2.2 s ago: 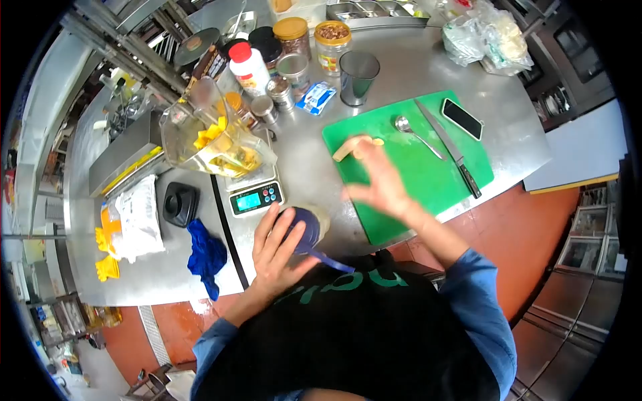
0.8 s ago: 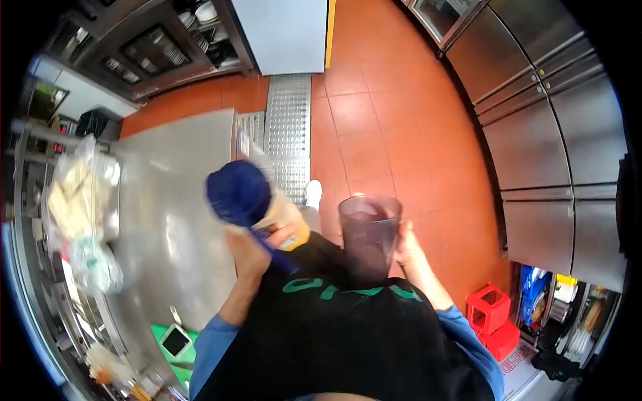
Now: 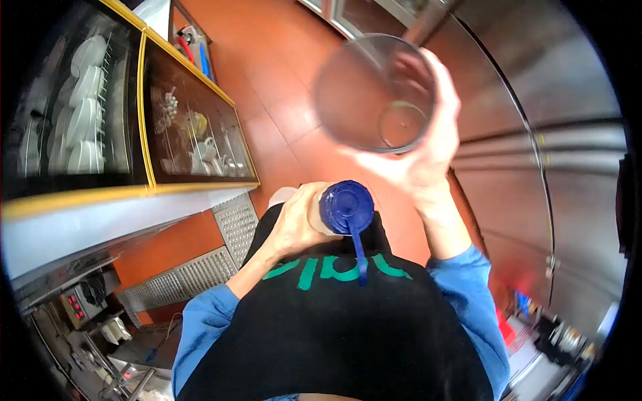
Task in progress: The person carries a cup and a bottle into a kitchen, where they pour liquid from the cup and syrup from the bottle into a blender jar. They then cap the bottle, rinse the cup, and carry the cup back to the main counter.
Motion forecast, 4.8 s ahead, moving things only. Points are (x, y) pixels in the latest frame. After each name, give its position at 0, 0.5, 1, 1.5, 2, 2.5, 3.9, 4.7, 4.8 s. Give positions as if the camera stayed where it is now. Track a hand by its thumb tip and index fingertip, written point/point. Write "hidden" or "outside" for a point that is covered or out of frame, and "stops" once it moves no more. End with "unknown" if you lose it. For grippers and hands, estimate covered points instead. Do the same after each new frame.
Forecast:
syrup bottle with blue cap: (336, 211) outside outside outside outside hidden hidden hidden (77, 21)
translucent grey plastic cup: (379, 98) outside outside outside hidden hidden hidden hidden hidden
wooden door with ribbed glass: hidden (82, 32) (82, 32) (82, 32) (82, 32) (82, 32) (76, 33) (84, 95) (84, 95)
left hand: (340, 233)/(329, 185) outside outside outside outside unknown
right hand: (340, 144)/(422, 56) outside outside unknown

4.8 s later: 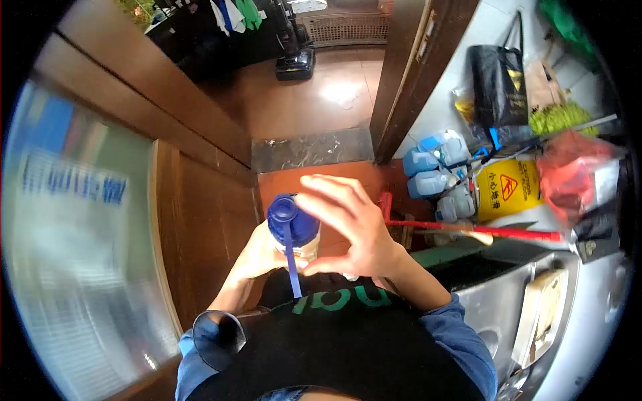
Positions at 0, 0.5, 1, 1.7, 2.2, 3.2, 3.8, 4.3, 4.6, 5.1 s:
syrup bottle with blue cap: (295, 231) (262, 21) outside outside outside (550, 48) (574, 77) (580, 90) (577, 90) (569, 114)
translucent grey plastic cup: (221, 340) (190, 72) outside outside outside (531, 13) (565, 52) (577, 67) (577, 74) (578, 76)
under-counter fridge door: hidden hidden hidden hidden hidden (564, 57) (554, 133) (560, 105) (582, 113) (582, 113)
left hand: (307, 264)/(303, 224) (269, 34)/(274, 28) outside outside outside (541, 36)/(548, 42) (571, 75)/(574, 80) (578, 87)/(581, 93) (575, 88)/(579, 95) (574, 95)/(580, 104)
right hand: (303, 260)/(297, 196) (250, 22)/(255, 1) outside outside outside (548, 46)/(554, 51) (569, 137)/(568, 141) (563, 101)/(561, 104) (574, 83)/(580, 94) (569, 111)/(569, 118)

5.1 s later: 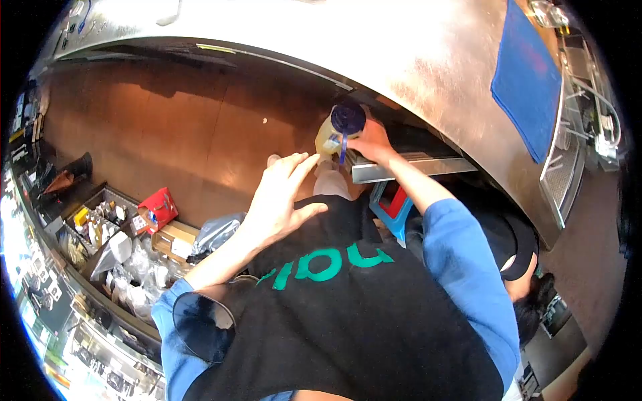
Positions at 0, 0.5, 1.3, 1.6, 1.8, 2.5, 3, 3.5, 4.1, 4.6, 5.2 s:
syrup bottle with blue cap: (338, 130) (356, 154) hidden hidden hidden hidden hidden hidden hidden hidden hidden
translucent grey plastic cup: (208, 323) (187, 308) (242, 271) (248, 272) (243, 283) (137, 287) (28, 203) (18, 174) hidden hidden hidden
left hand: (319, 208)/(314, 154) (286, 201)/(278, 164) (306, 181)/(297, 166) (303, 185)/(295, 173) (305, 192)/(298, 178) (123, 198)/(132, 186) (93, 203)/(96, 197) (26, 173)/(30, 167) unknown
right hand: (339, 142)/(347, 120) (358, 167)/(379, 144) (388, 98)/(394, 99) (383, 96)/(389, 95) (374, 107)/(379, 105) (110, 308)/(87, 289) (34, 196)/(32, 175) (19, 169)/(20, 161) unknown

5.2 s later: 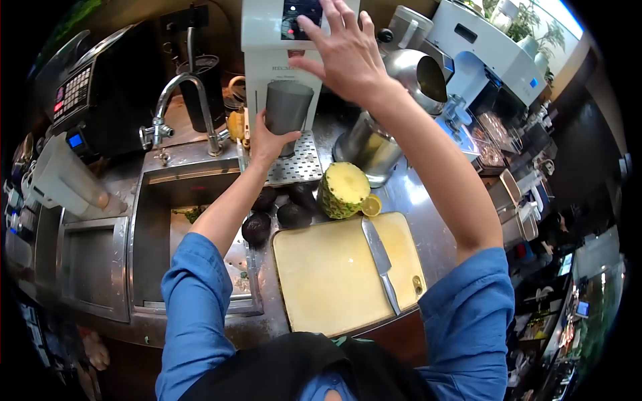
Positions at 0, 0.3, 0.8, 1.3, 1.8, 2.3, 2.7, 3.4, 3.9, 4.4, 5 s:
translucent grey plastic cup: (287, 115) (290, 125) (288, 126) (288, 126) (288, 126) (288, 126) (288, 126) (288, 126) (290, 127) (292, 121) (288, 91)
left hand: (299, 134)/(265, 109) (303, 147)/(273, 123) (253, 194)/(240, 163) (261, 337)/(259, 325) (274, 336)/(262, 323) (273, 336)/(265, 323) (272, 335)/(265, 324) (257, 330)/(250, 317) (288, 146)/(251, 117) (307, 126)/(277, 100) (305, 91)/(271, 68)
right hand: (304, 61)/(306, 20) (342, 249)/(348, 195) (379, 379)/(383, 377) (351, 361)/(352, 361) (359, 351)/(361, 352) (362, 355)/(363, 355) (364, 356)/(365, 356) (378, 363)/(378, 362) (331, 72)/(326, 31) (303, 39)/(306, 3) (300, 39)/(300, 6)

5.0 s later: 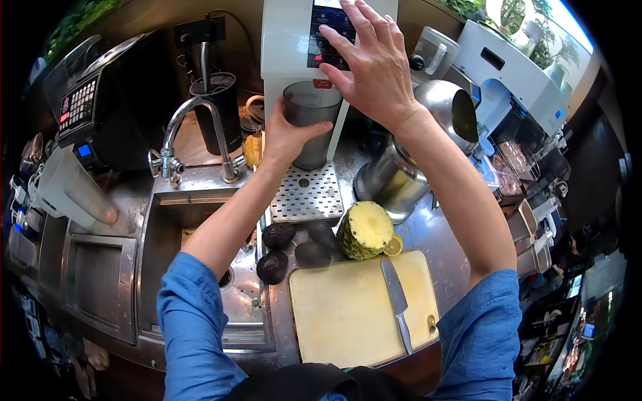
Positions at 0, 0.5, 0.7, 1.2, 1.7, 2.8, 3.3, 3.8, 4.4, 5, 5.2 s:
translucent grey plastic cup: (312, 122) (315, 122) (313, 125) (308, 117) (352, 185) (546, 365) (565, 330) (577, 309) (583, 288) (583, 261) (582, 252)
left hand: (331, 126)/(293, 95) (334, 122)/(295, 90) (333, 126)/(297, 95) (332, 115)/(299, 87) (359, 190)/(341, 135) (551, 350)/(556, 347) (509, 288)/(507, 286) (547, 283)/(545, 284) (570, 281)/(569, 282) (582, 263)/(582, 260) (582, 254)/(581, 251)
right hand: (329, 69)/(331, 28) (331, 69)/(332, 27) (331, 69)/(333, 26) (392, 196)/(417, 129) (465, 387)/(481, 377) (543, 360)/(545, 365) (564, 328)/(566, 331) (576, 306)/(577, 311) (583, 286)/(583, 290) (584, 259)/(583, 261) (582, 253)/(582, 251)

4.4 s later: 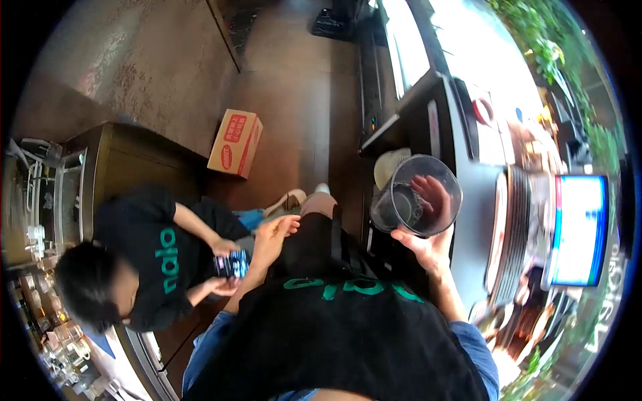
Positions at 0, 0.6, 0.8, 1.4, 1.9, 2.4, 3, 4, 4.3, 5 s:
translucent grey plastic cup: (417, 197) outside outside outside outside outside (114, 8) (99, 13) (101, 4) outside
left hand: (292, 220)/(298, 217) outside outside outside outside outside/(128, 5) (118, 4)/(110, 13) (93, 30)/(91, 34) (95, 51)/(95, 54) outside
right hand: (390, 238)/(429, 178) outside outside outside (133, 1)/(127, 2) (118, 9)/(114, 10) outside (98, 14)/(100, 10) (100, 6)/(102, 4) outside

